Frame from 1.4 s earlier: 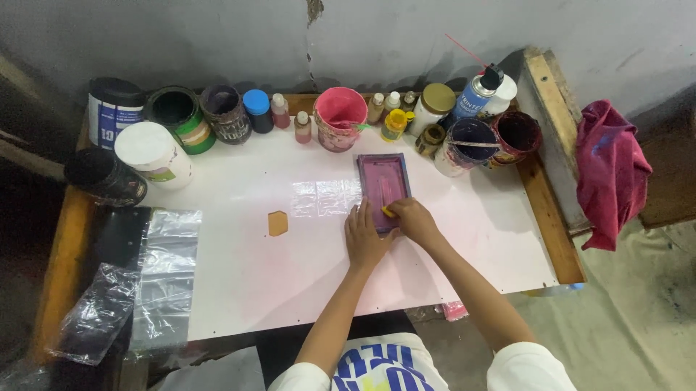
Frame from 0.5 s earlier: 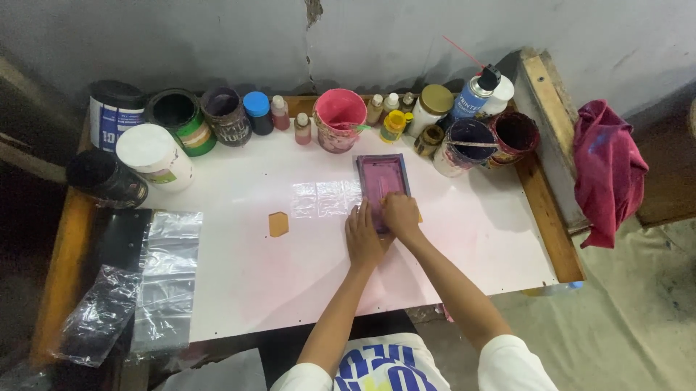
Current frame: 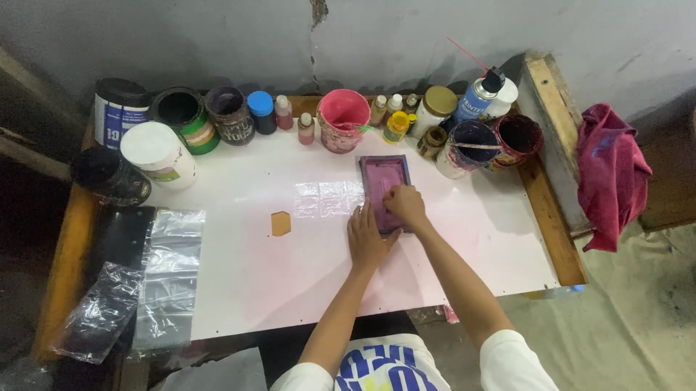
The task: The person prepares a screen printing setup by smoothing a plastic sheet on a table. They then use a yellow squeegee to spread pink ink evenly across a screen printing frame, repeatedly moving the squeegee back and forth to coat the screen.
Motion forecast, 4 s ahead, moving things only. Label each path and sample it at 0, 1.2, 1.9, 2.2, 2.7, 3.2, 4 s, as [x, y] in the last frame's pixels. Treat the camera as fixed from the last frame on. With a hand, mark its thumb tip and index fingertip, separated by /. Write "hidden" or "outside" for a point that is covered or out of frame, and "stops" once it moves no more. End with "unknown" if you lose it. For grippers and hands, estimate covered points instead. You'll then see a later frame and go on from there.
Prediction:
yellow squeegee: hidden [383, 186] [384, 182] [388, 206] [392, 182] [394, 198] [381, 178]
right hand: [386, 202]/[391, 198] [387, 185]/[389, 186] [388, 181]/[383, 179] [395, 208]/[386, 205] [398, 184]/[391, 182] [398, 198]/[392, 197] [383, 176]/[378, 176]

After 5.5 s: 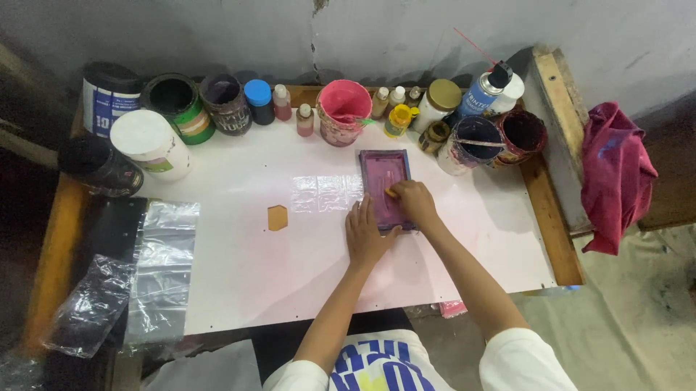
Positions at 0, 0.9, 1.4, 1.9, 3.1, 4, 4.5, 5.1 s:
yellow squeegee: [390, 192] hidden hidden [390, 177] [387, 196] [394, 217] [401, 220] [400, 220]
left hand: [401, 229]/[373, 200] [398, 231]/[373, 201] [400, 228]/[372, 199] [399, 228]/[372, 200] [400, 230]/[371, 200] [399, 236]/[373, 198] [369, 213]/[367, 201] [361, 214]/[361, 202]
right hand: [396, 191]/[391, 192] [393, 195]/[397, 196] [388, 189]/[393, 190] [392, 176]/[396, 180] [393, 193]/[390, 197] [400, 222]/[395, 217] [406, 216]/[407, 199] [408, 207]/[415, 204]

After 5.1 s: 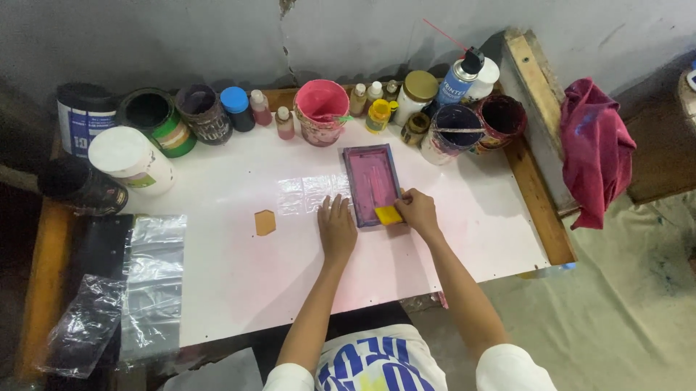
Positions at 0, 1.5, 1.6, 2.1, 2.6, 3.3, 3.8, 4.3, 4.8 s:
small screen printing frame with pink ink: [373, 186] [389, 168] [387, 170] [349, 188] stops
yellow squeegee: [388, 215] [409, 201] [405, 203] [365, 219] [364, 217] stops
left hand: [348, 212]/[348, 200] [348, 209]/[347, 199] [346, 208]/[345, 197] [331, 213]/[327, 206] [333, 218]/[328, 203] [334, 220]/[328, 203] [332, 220]/[326, 204] [330, 215]/[321, 202] [336, 215]/[326, 197]
right hand: [395, 201]/[402, 198] [405, 192]/[409, 190] [403, 194]/[408, 190] [374, 205]/[378, 203] [371, 204]/[375, 202] [368, 205]/[374, 202] [370, 202]/[372, 202] [371, 211]/[377, 196] [366, 223]/[362, 211]

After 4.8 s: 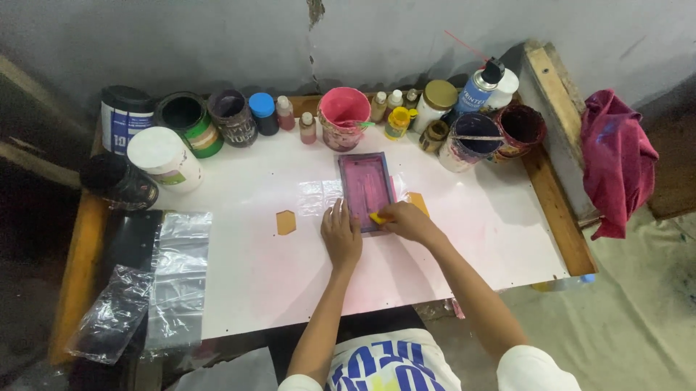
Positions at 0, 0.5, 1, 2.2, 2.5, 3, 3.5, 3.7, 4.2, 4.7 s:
yellow squeegee: [378, 217] [376, 199] hidden hidden hidden [359, 169] [365, 194] [368, 204] [368, 194] [367, 182]
left hand: [355, 217]/[345, 200] [382, 225]/[347, 198] [372, 231]/[347, 201] [379, 228]/[347, 201] stops
right hand: [383, 227]/[380, 215] [377, 192]/[379, 190] [359, 204]/[363, 203] [365, 182]/[368, 187] [358, 181]/[367, 185] [360, 168]/[361, 168] [371, 198]/[367, 196] [374, 207]/[369, 207] [372, 195]/[369, 194] [369, 184]/[369, 182]

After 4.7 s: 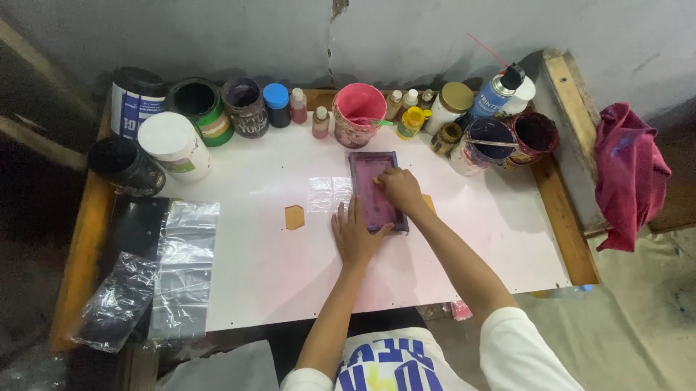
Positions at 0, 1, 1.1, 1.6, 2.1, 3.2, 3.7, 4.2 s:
yellow squeegee: [378, 180] [378, 172] [377, 174] [381, 206] [387, 193] hidden hidden hidden
right hand: [381, 182]/[380, 181] [383, 174]/[378, 172] [381, 176]/[377, 175] [382, 211]/[382, 209] [387, 191]/[393, 193] [374, 193]/[377, 195] [379, 184]/[384, 183] [373, 179]/[387, 173]

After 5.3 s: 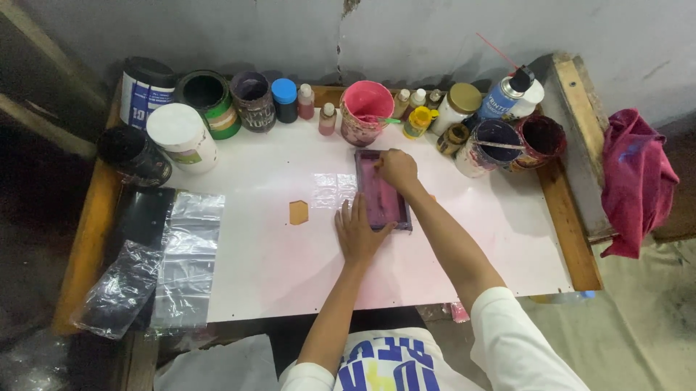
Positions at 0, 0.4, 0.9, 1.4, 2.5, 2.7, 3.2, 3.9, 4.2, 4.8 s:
yellow squeegee: [378, 164] [378, 179] [381, 213] [380, 169] [394, 190] [392, 187] [387, 179] [380, 168] [380, 185] [383, 213]
right hand: [382, 166]/[382, 165] [382, 178]/[381, 178] [386, 215]/[384, 211] [379, 171]/[383, 169] [392, 188]/[397, 192] [379, 193]/[385, 194] [383, 182]/[386, 182] [380, 168]/[381, 168] [381, 185]/[383, 186] [385, 216]/[386, 216]

